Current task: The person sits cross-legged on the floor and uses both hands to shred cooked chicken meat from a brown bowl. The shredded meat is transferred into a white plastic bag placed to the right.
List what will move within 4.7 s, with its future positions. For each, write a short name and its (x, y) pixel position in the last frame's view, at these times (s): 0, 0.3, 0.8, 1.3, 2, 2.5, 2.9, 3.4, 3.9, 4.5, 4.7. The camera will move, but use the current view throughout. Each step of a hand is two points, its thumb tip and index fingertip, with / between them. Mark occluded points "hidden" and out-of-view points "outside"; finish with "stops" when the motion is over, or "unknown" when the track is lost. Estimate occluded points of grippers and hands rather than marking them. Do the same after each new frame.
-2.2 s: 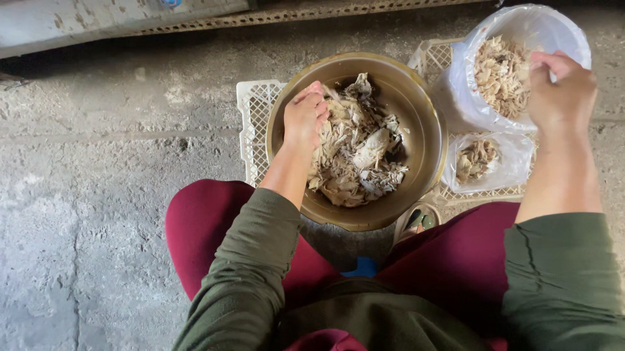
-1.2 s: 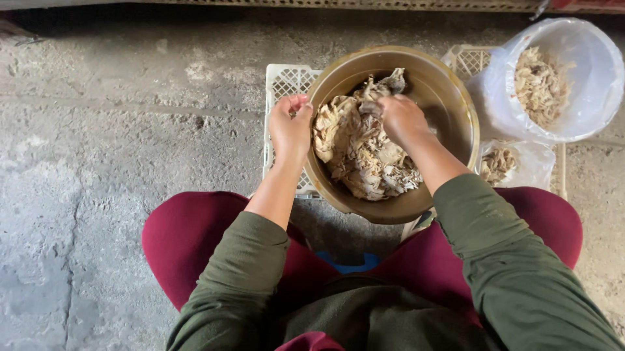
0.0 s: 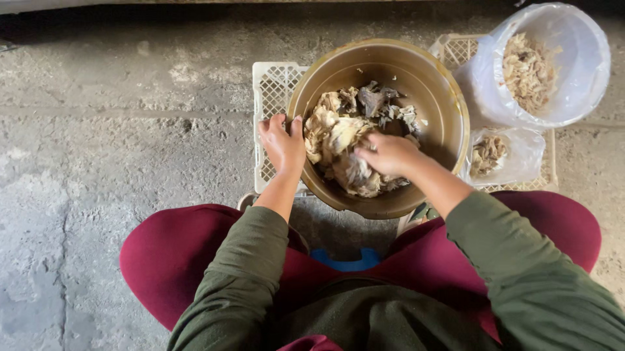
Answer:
long tapered chicken piece: hidden hidden (367, 159) (374, 171) stops
dark chicken skin: (374, 98) (374, 98) (374, 98) (374, 98) (374, 98) (374, 98) (372, 85) (378, 91) (387, 91) (385, 100) (392, 102)
left hand: (297, 119)/(285, 119) (298, 119)/(284, 114) (300, 118)/(286, 114) (301, 117)/(287, 113) (302, 112)/(287, 108) (355, 122)/(350, 106) (349, 125)/(351, 100) (339, 145)/(356, 136) (332, 148)/(347, 151) (335, 149)/(361, 140) (337, 148)/(360, 140)
right hand: (355, 152)/(367, 154) (375, 155)/(383, 163) (376, 129)/(374, 125) (352, 110)/(351, 110) (340, 143)/(319, 133) (391, 110)/(386, 106) (375, 109)/(360, 98) (392, 77)/(390, 69) (378, 133)/(363, 135) (384, 87)/(386, 83) (394, 73)/(392, 61)

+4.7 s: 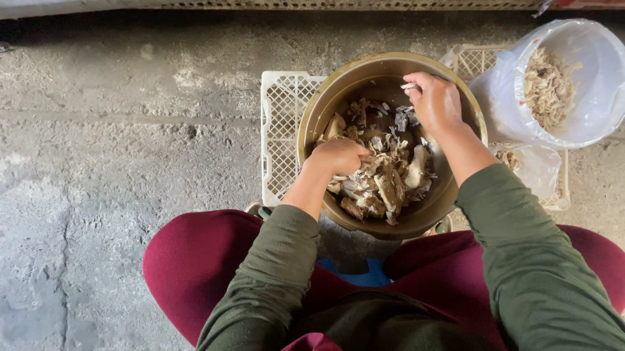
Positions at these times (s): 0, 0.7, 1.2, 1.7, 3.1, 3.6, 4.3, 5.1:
oblong chicken piece: (416, 168) (416, 168) (416, 168) (416, 168) (416, 168) (435, 199) (494, 212) (479, 180)
long tapered chicken piece: (389, 191) (389, 191) (389, 191) (389, 191) (392, 192) (405, 205) stops
left hand: (347, 163)/(371, 155) (350, 163)/(368, 157) (348, 163)/(358, 164) (350, 163)/(366, 161) (372, 171)/(361, 150) (353, 144)/(355, 120) (406, 144)/(400, 147) (394, 151)/(384, 138)
right hand: (408, 88)/(406, 76) (401, 114)/(396, 119) (373, 118)/(366, 118) (365, 122)/(358, 115) (384, 141)/(381, 137) (419, 197)/(418, 169) (456, 169)/(448, 155) (438, 181)/(448, 151)

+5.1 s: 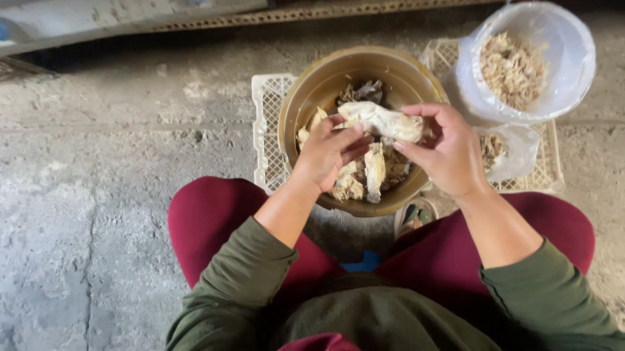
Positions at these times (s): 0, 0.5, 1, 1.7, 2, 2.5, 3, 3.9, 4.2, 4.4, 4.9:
white chicken breast piece: (342, 131) (343, 134) (345, 130) (358, 140) (368, 135) (372, 124) (358, 132) (372, 139) (357, 136) (363, 136) (355, 130)
oblong chicken piece: (382, 121) hidden hidden hidden hidden hidden hidden hidden (396, 164) stops
small chicken scrap: hidden (407, 128) (410, 122) (518, 135) (485, 149) hidden hidden hidden hidden hidden hidden
handful of white chicken shreds: hidden hidden hidden hidden hidden hidden hidden hidden (409, 119) (397, 131) (414, 122)
left hand: (358, 126)/(353, 117) (347, 133)/(344, 121) (350, 131)/(343, 125) (356, 139)/(359, 122) (368, 142)/(369, 124) (375, 142)/(370, 123) (365, 142)/(359, 132) (378, 148)/(378, 136) (367, 142)/(365, 128) (377, 148)/(375, 134) (368, 130)/(362, 125)
right hand: (397, 149)/(403, 120) (394, 148)/(390, 135) (418, 127)/(407, 119) (526, 141)/(533, 127) (521, 117)/(514, 115) (377, 157)/(387, 130) (383, 157)/(381, 126) (390, 152)/(390, 142) (412, 127)/(409, 125) (406, 139)/(402, 135) (419, 121)/(418, 118)

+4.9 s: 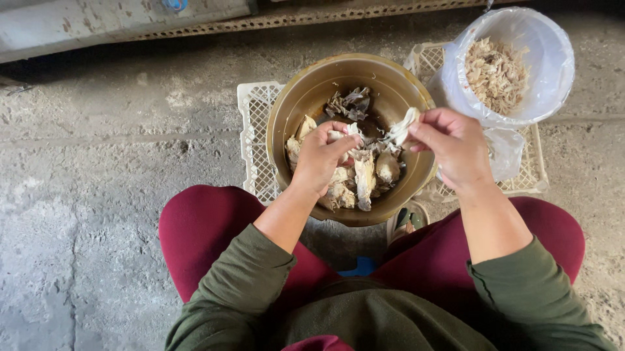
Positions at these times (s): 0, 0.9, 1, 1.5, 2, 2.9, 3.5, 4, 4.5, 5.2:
white chicken breast piece: (346, 137) (359, 141) (361, 143) (359, 142) (359, 140) (359, 136) (367, 138) (363, 138) (358, 134) (367, 143)
handful of white chicken shreds: (403, 128) (389, 142) (388, 144) (393, 143) (402, 142) (414, 139) (396, 140) (396, 140) (409, 130) (400, 147)
left hand: (359, 137)/(352, 132) (376, 150)/(371, 142) (377, 151)/(374, 140) (372, 148)/(371, 138) (374, 149)/(372, 139) (363, 145)/(363, 136) (373, 143)/(374, 136) (370, 143)/(373, 138) (371, 137)/(372, 129) (379, 148)/(379, 143)
right hand: (408, 127)/(407, 124) (388, 149)/(385, 145) (387, 152)/(385, 149) (397, 151)/(394, 144) (415, 133)/(411, 133) (436, 131)/(432, 128) (391, 144)/(391, 138) (384, 147)/(384, 136) (414, 126)/(412, 122) (388, 151)/(393, 138)

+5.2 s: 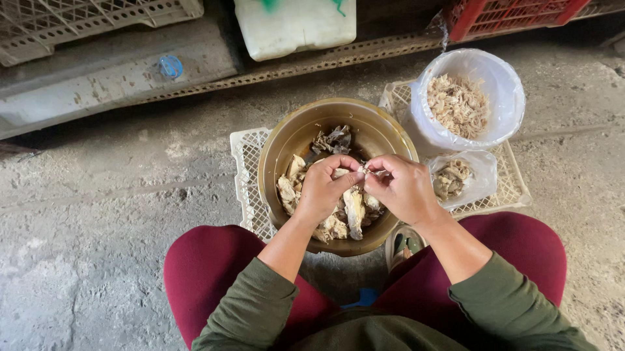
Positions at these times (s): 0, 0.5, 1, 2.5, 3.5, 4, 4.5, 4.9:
white chicken breast piece: (349, 172) (340, 165) (346, 166) (346, 156) (356, 162) (356, 161) (355, 160) (348, 160)
handful of white chicken shreds: (378, 173) (394, 162) (377, 166) (383, 151) (383, 160) (385, 169) (383, 162) (385, 162)
left hand: (361, 175)/(359, 171) (351, 165)/(351, 161) (355, 169)/(356, 167) (349, 166)/(348, 151) (369, 168)/(366, 163) (364, 165)/(364, 159) (363, 163)/(365, 159) (356, 162)/(355, 157)
right hand: (368, 177)/(371, 166) (400, 150)/(395, 148) (376, 164)/(374, 161) (382, 150)/(380, 149) (377, 167)/(377, 164) (380, 163)/(380, 160) (375, 167)/(376, 166) (379, 157)/(381, 158)

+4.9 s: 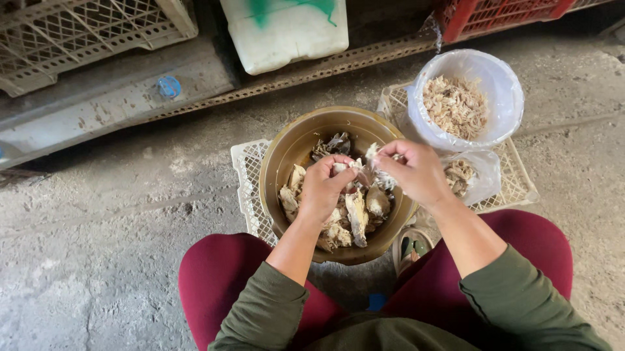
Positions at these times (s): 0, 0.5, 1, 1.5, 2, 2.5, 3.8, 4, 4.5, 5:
white chicken breast piece: (347, 168) (341, 164) (351, 168) (340, 166) (354, 170) (354, 177) (358, 168) (361, 169) (360, 169) (349, 167)
handful of white chicken shreds: (384, 168) (386, 163) (383, 170) (391, 162) (406, 157) (463, 102) stops
left hand: (354, 169)/(354, 164) (351, 165)/(352, 159) (362, 171)/(362, 164) (345, 164)/(346, 164) (353, 166)/(365, 163) (354, 182)/(360, 163) (363, 173)/(361, 170) (362, 176)/(363, 173) (361, 178)/(364, 171) (351, 171)/(354, 173)
right hand: (377, 163)/(379, 164) (383, 156)/(383, 154) (369, 176)/(372, 169) (402, 155)/(399, 150) (405, 151)/(403, 146) (510, 88)/(518, 74) (375, 174)/(372, 164) (376, 172)/(373, 164) (371, 174)/(371, 166) (382, 168)/(382, 166)

